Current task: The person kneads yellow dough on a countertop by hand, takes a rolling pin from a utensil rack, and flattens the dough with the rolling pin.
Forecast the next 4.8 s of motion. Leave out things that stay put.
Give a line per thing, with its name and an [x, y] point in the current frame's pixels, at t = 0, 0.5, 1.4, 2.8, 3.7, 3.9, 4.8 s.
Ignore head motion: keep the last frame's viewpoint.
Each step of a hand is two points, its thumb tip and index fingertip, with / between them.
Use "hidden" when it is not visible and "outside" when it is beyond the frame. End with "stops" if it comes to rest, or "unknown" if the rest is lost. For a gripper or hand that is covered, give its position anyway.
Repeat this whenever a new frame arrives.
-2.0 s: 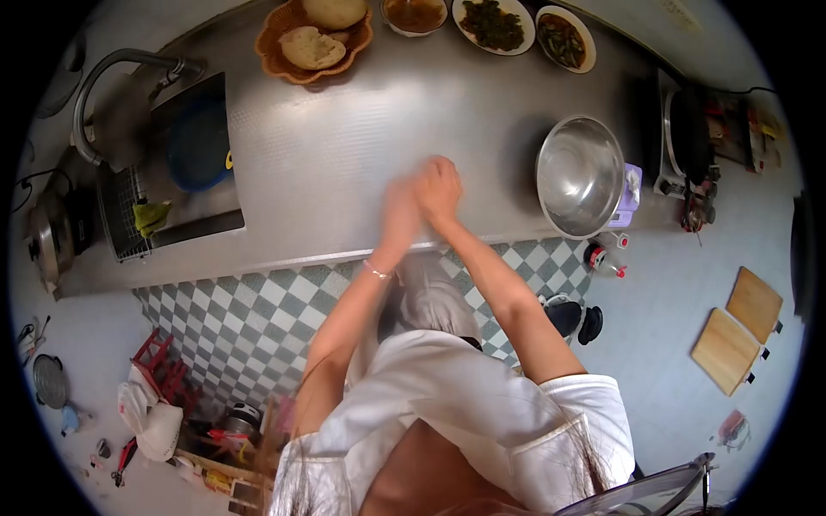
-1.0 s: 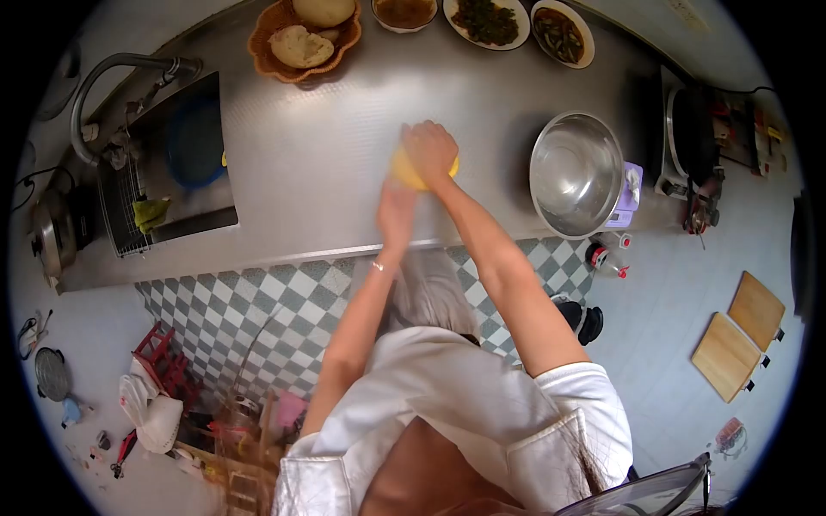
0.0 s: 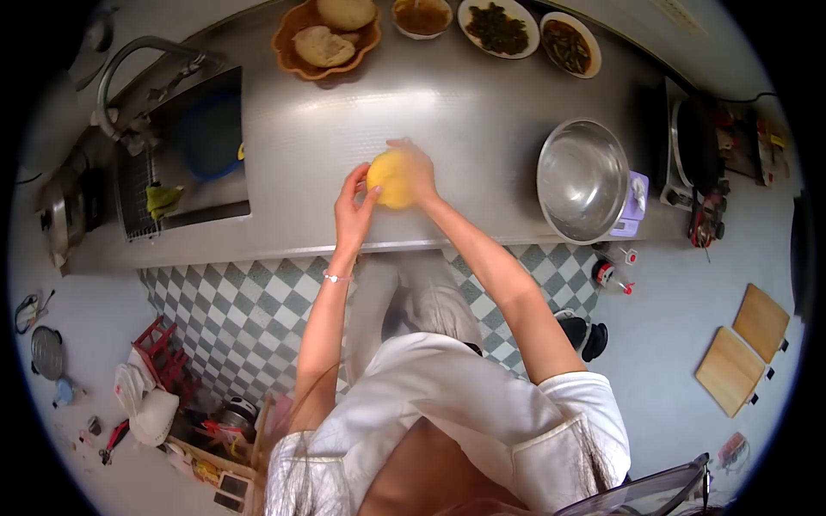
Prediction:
yellow dough ball: [392, 179] [403, 180] [422, 180] [458, 180] [396, 189] [406, 185] [422, 177]
left hand: [375, 188]/[363, 162] [369, 198]/[361, 177] [400, 199]/[388, 183] [446, 181]/[444, 159] [395, 202]/[386, 185] [392, 204]/[373, 187] [407, 196]/[400, 175]
right hand: [401, 143]/[393, 154] [379, 163]/[384, 161] [399, 147]/[405, 145] [463, 150]/[465, 152] [390, 167]/[398, 168] [376, 157]/[383, 159] [408, 141]/[417, 146]

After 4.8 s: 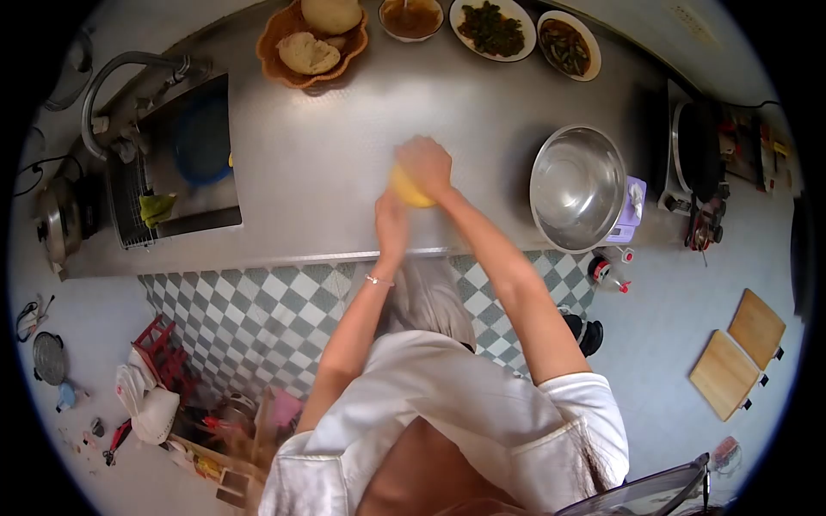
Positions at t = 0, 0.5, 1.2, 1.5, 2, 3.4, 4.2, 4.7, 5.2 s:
yellow dough ball: [413, 186] [424, 187] [449, 172] [454, 168] [463, 161] [397, 180] [411, 207] [408, 196] [420, 187]
left hand: [398, 204]/[390, 183] [400, 200]/[399, 178] [415, 209]/[415, 181] [442, 208]/[444, 183] [413, 218]/[424, 198] [331, 238]/[339, 231] [398, 233]/[397, 206] [381, 221]/[372, 195] [335, 238]/[330, 219]
right hand: [398, 150]/[407, 153] [416, 157]/[420, 158] [433, 130]/[436, 127] [441, 153]/[442, 161] [457, 128]/[456, 121] [401, 135]/[406, 142] [420, 173]/[421, 166] [413, 156]/[415, 139] [365, 205]/[353, 179]

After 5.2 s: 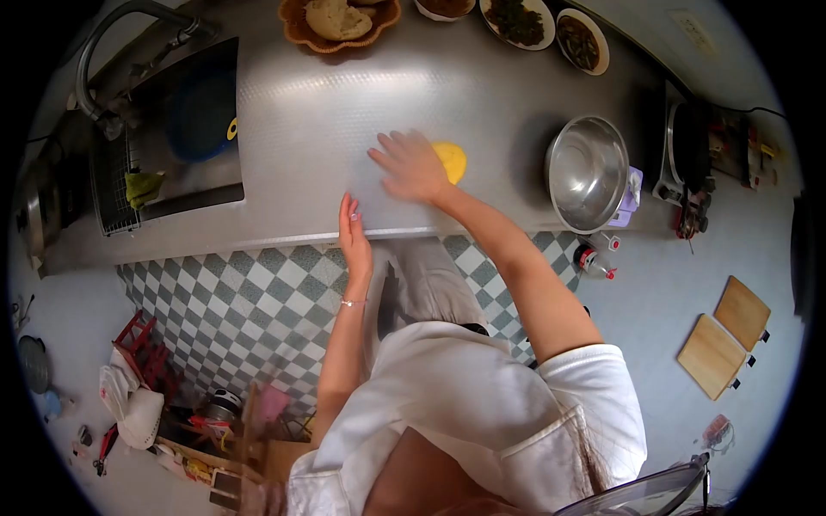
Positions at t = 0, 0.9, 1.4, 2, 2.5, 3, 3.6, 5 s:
yellow dough ball: [445, 163] [429, 171] [430, 172] [422, 190] [444, 221] [420, 208] [420, 165] [418, 166]
left hand: [354, 213]/[347, 193] [351, 221]/[351, 204] [342, 228]/[346, 216] [409, 198]/[398, 171] [411, 232]/[422, 224] [403, 218]/[389, 186] [401, 202]/[398, 170] [375, 199]/[368, 175]
right hand: [387, 179]/[375, 151] [423, 124]/[422, 105] [429, 167]/[430, 146] [434, 200]/[430, 181] [466, 227]/[495, 208] [439, 196]/[443, 181] [445, 130]/[444, 144] [381, 139]/[387, 139]

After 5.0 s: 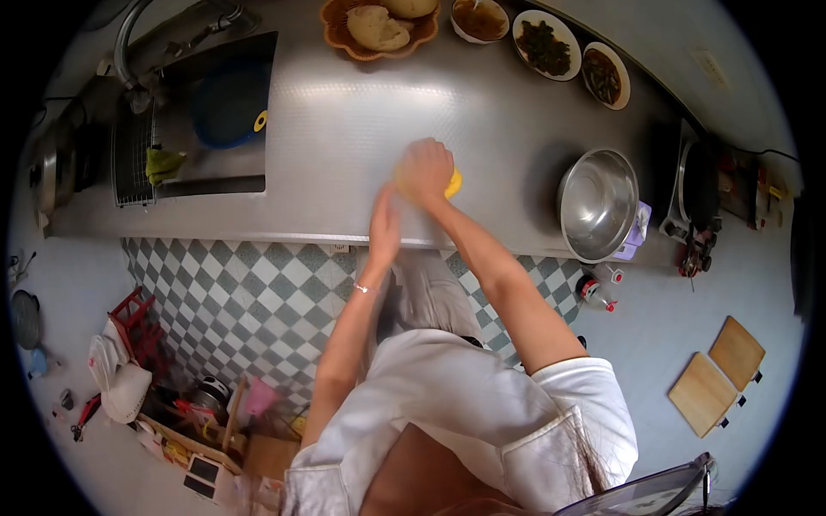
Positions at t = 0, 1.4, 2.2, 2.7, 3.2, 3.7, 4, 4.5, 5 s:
yellow dough ball: [438, 181] [464, 170] [463, 156] [481, 165] [482, 162] [483, 160] [483, 170] [497, 190] [489, 174]
left hand: [392, 208]/[388, 184] [422, 202]/[425, 173] [425, 193]/[423, 163] [446, 195]/[439, 162] [482, 158]/[478, 148] [465, 129]/[459, 106] [491, 131]/[486, 133] [492, 187]/[493, 172] [498, 139]/[495, 120]
right hand: [405, 151]/[411, 151] [437, 133]/[443, 138] [441, 120]/[448, 115] [445, 148]/[446, 136] [479, 157]/[478, 154] [469, 124]/[472, 110] [503, 138]/[489, 138] [501, 180]/[500, 174] [503, 138]/[497, 134]

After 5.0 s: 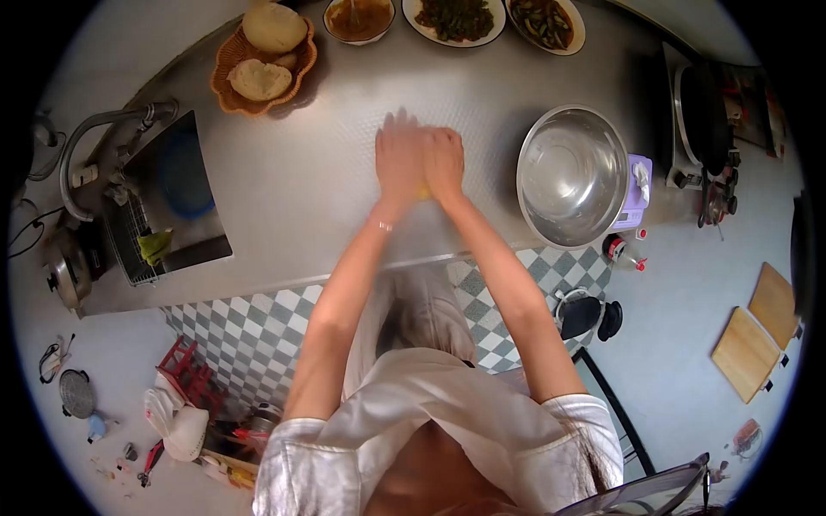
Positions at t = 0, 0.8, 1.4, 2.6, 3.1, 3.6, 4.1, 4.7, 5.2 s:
yellow dough ball: [423, 184] hidden hidden [374, 198] [383, 200] [392, 201] [390, 198] [387, 195] hidden
left hand: [421, 142]/[414, 121] [427, 137]/[419, 114] [421, 144]/[413, 121] [335, 176]/[344, 173] [367, 189]/[368, 177] [383, 184]/[385, 172] [366, 161]/[358, 152] [361, 211]/[363, 203] [348, 187]/[356, 181]
right hand: [426, 140]/[423, 135] [420, 135]/[418, 122] [429, 140]/[431, 134] [359, 166]/[363, 166] [377, 183]/[377, 178] [388, 170]/[390, 178] [375, 151]/[381, 143] [405, 161]/[395, 162] [364, 194]/[367, 191]

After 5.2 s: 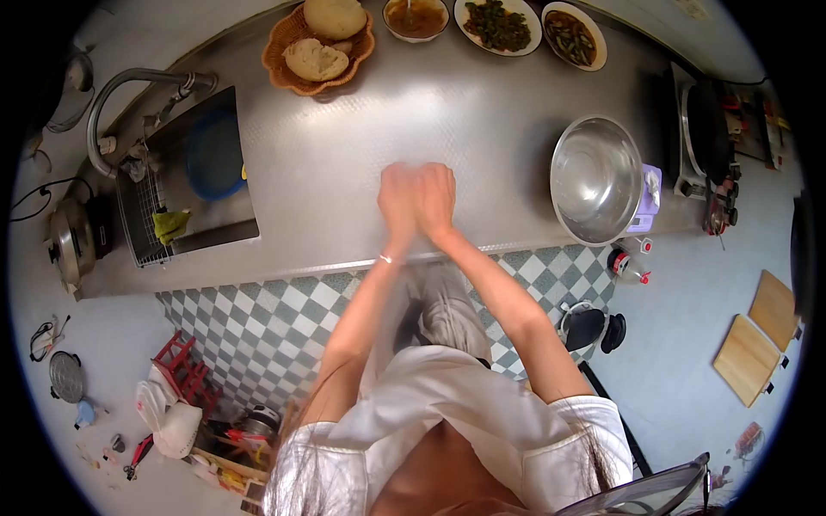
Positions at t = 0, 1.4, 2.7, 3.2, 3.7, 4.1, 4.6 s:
yellow dough ball: hidden [420, 188] [427, 184] [433, 195] [429, 182] [425, 177] [420, 171]
left hand: [398, 170]/[404, 166] [407, 145]/[407, 149] [420, 209]/[428, 211] [439, 156]/[435, 167] [432, 138]/[424, 141] [434, 176]/[426, 177] [432, 130]/[425, 140]
right hand: [415, 176]/[416, 175] [415, 145]/[420, 160] [438, 155]/[429, 151] [442, 163]/[442, 165] [435, 143]/[438, 146] [443, 173]/[441, 175] [440, 133]/[442, 139]

